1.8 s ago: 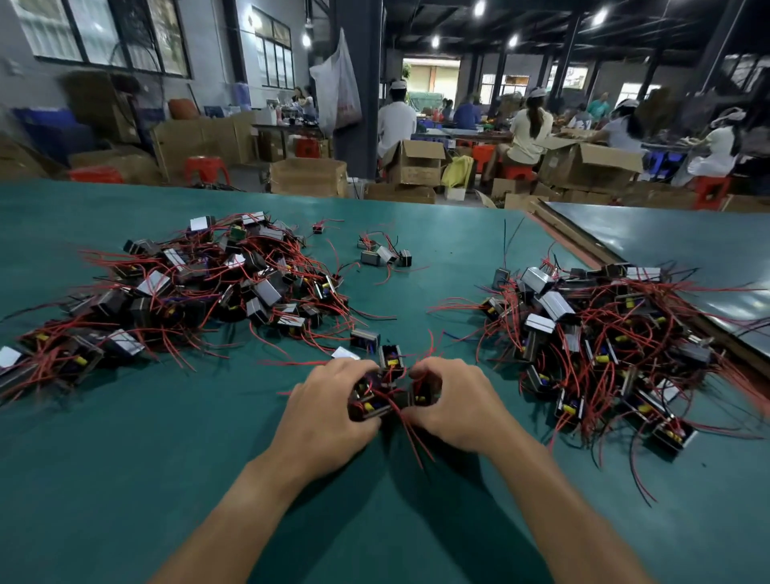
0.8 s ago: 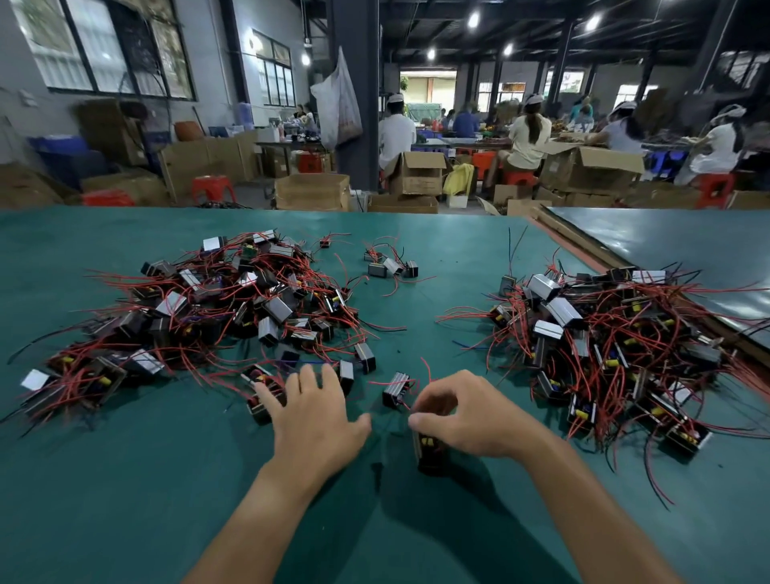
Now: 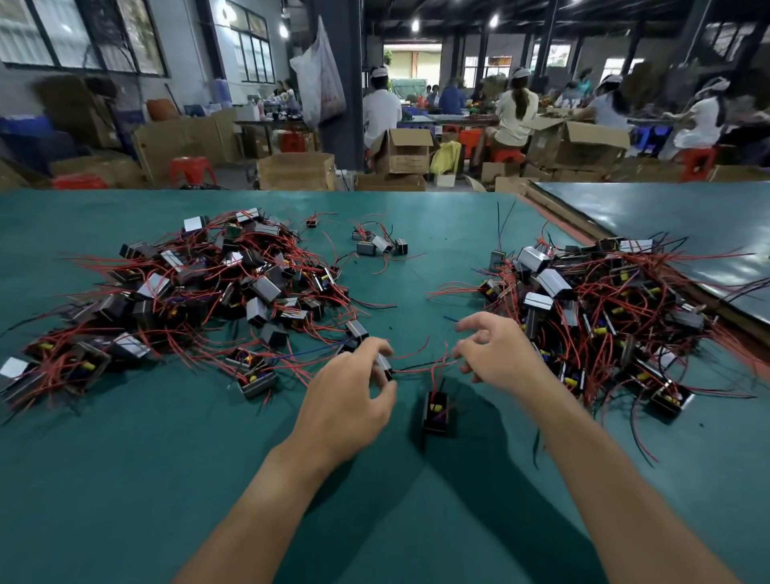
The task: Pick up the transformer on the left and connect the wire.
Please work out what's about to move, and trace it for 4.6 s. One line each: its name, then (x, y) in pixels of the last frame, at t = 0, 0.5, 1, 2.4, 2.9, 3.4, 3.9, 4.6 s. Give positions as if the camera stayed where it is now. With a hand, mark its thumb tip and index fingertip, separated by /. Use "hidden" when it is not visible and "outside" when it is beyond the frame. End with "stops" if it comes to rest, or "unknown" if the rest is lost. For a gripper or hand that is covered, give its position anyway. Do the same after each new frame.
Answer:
small black transformer with red wires: (437, 412) (437, 412) (431, 411) (425, 389) (432, 394) (435, 409) (415, 407) (420, 413)
small black transformer with red wires: (381, 368) (377, 349) (371, 351) (377, 402) (380, 413) (382, 423) (370, 443) (362, 449)
left hand: (395, 380)/(395, 354) (397, 392)/(409, 350) (376, 385)/(390, 353) (376, 392)/(382, 364) (386, 371)/(379, 384) (379, 368)/(390, 374) (396, 370)/(396, 354) (394, 367)/(404, 367)
right hand: (462, 344)/(454, 333) (465, 377)/(437, 375) (422, 385)/(435, 405) (437, 379)/(424, 364) (422, 365)/(419, 374) (418, 368)/(422, 377) (411, 368)/(410, 382) (407, 370)/(409, 383)

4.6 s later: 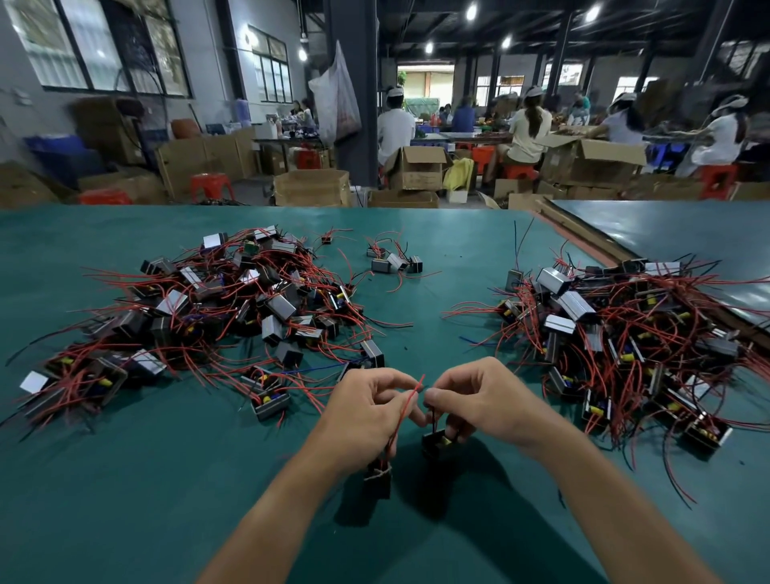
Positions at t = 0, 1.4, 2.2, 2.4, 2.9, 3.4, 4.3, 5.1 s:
small black transformer with red wires: (438, 443) (432, 455) (423, 450) (422, 457) (417, 486) (413, 492) (416, 471) (423, 442)
small black transformer with red wires: (378, 479) (357, 502) (367, 492) (363, 491) (355, 498) (357, 503) (357, 495) (392, 485)
left hand: (411, 393)/(421, 393) (425, 417)/(424, 420) (421, 399)/(419, 402) (424, 402)/(423, 408) (441, 443)/(439, 452) (447, 447)/(437, 461) (433, 425)/(433, 436) (426, 397)/(433, 403)
right hand: (424, 396)/(427, 410) (421, 404)/(427, 410) (432, 391)/(433, 399) (433, 397)/(433, 403) (434, 442)/(438, 432) (443, 444)/(437, 435) (428, 427)/(435, 415) (428, 394)/(443, 404)

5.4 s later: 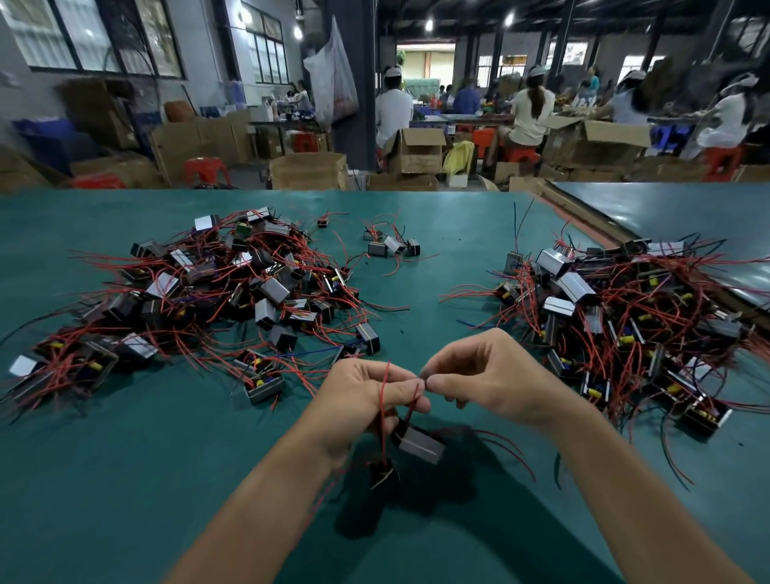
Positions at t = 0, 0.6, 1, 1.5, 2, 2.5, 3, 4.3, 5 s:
small black transformer with red wires: (419, 443) (406, 451) (412, 447) (410, 459) (410, 452) (409, 445) (410, 454) (416, 422) (421, 418)
small black transformer with red wires: (383, 476) (370, 477) (372, 477) (361, 487) (369, 495) (373, 478) (367, 488) (371, 494) (370, 485)
left hand: (424, 387)/(425, 392) (417, 395)/(417, 401) (421, 392)/(424, 400) (425, 398)/(429, 410) (420, 410)/(421, 419) (413, 387)/(416, 396) (422, 394)/(424, 407) (392, 348)/(407, 358) (423, 394)/(425, 383)
right hand: (426, 382)/(424, 386) (420, 396)/(426, 406) (430, 401)/(433, 405) (424, 394)/(435, 401) (437, 412)/(441, 417) (417, 382)/(422, 388) (422, 389)/(430, 399) (397, 388)/(408, 394) (423, 369)/(435, 381)

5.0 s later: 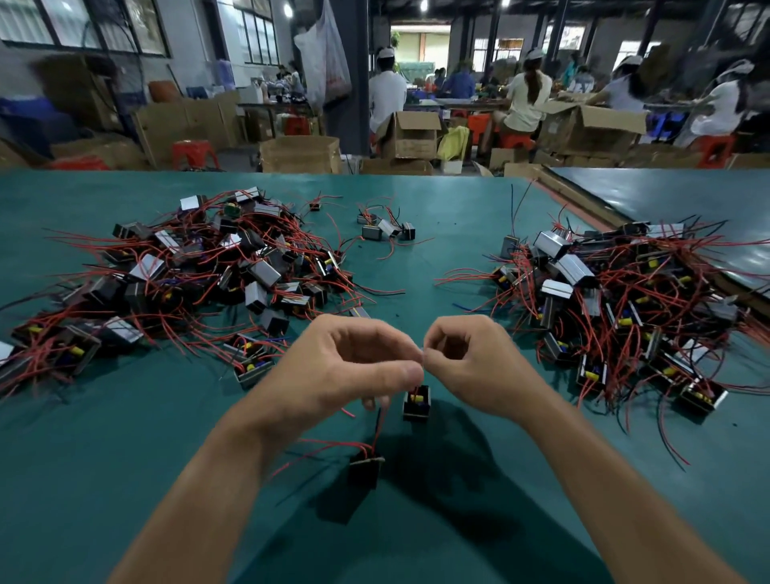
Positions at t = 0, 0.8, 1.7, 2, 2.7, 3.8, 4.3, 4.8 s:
small black transformer with red wires: (416, 402) (414, 408) (420, 401) (418, 406) (417, 409) (413, 423) stops
left hand: (420, 377)/(422, 365) (397, 383)/(419, 369) (414, 370)/(421, 364) (415, 371)/(423, 360) (415, 385)/(412, 360) (421, 391)/(410, 393) (421, 391)/(415, 388) (411, 383)/(410, 395)
right hand: (419, 353)/(431, 364) (408, 364)/(418, 373) (411, 361)/(414, 369) (411, 362)/(418, 371) (416, 368)/(421, 379) (414, 392)/(416, 386) (422, 380)/(426, 388) (416, 389)/(418, 388)

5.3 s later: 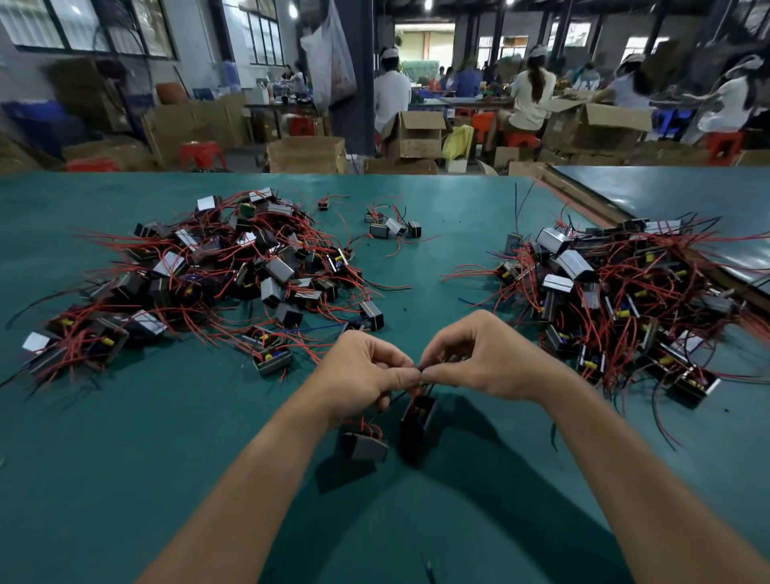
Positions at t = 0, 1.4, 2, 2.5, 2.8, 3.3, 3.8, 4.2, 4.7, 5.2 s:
left hand: (416, 376)/(415, 382) (419, 378)/(423, 381) (416, 367)/(419, 369) (411, 365)/(412, 369) (411, 366)/(414, 371) (413, 381)/(417, 386) (419, 380)/(420, 380) (418, 363)/(422, 364) (419, 366)/(423, 363) (416, 367)/(417, 369)
right hand: (418, 377)/(419, 375) (418, 363)/(431, 377) (413, 349)/(425, 367) (412, 350)/(419, 361) (418, 363)/(419, 370) (412, 374)/(411, 371) (418, 365)/(427, 377) (418, 350)/(423, 354) (418, 357)/(425, 370) (418, 368)/(421, 370)

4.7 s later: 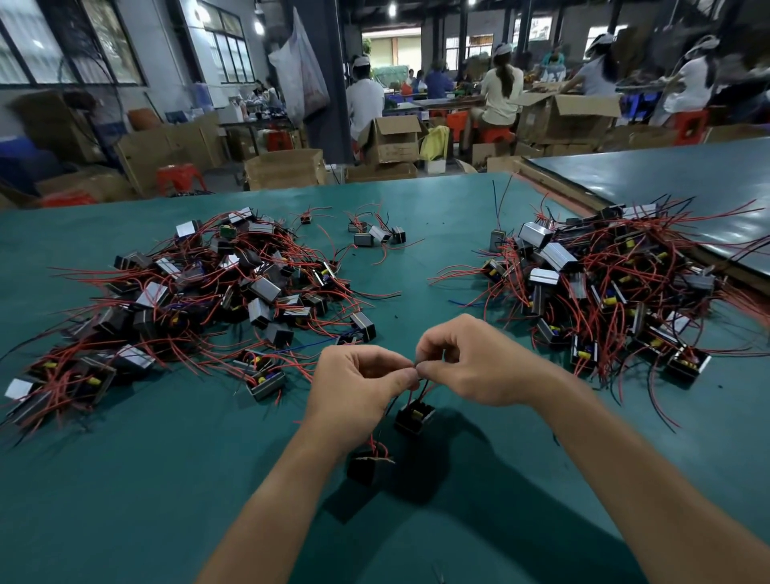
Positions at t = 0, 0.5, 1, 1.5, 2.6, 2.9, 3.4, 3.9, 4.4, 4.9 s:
small black transformer with red wires: (414, 418) (421, 427) (422, 428) (411, 411) (417, 414) (422, 412) (425, 404) (402, 395) (425, 383) hidden
small black transformer with red wires: (367, 466) (363, 465) (367, 462) (363, 459) (372, 460) (376, 461) (378, 459) (380, 457) (429, 422) hidden
left hand: (416, 376)/(419, 372) (412, 377)/(414, 380) (419, 378)/(417, 380) (408, 367)/(411, 367) (426, 377)/(429, 376) (424, 375)/(429, 374) (416, 365)/(421, 364) (393, 336)/(397, 354) (387, 324)/(390, 334) (382, 346)/(373, 352)
right hand: (414, 367)/(423, 380) (415, 378)/(418, 380) (414, 367)/(424, 378) (408, 353)/(423, 365) (427, 388)/(441, 393) (425, 371)/(432, 380) (421, 355)/(431, 368) (401, 377)/(404, 329) (404, 404)/(400, 362) (540, 192)/(655, 161)

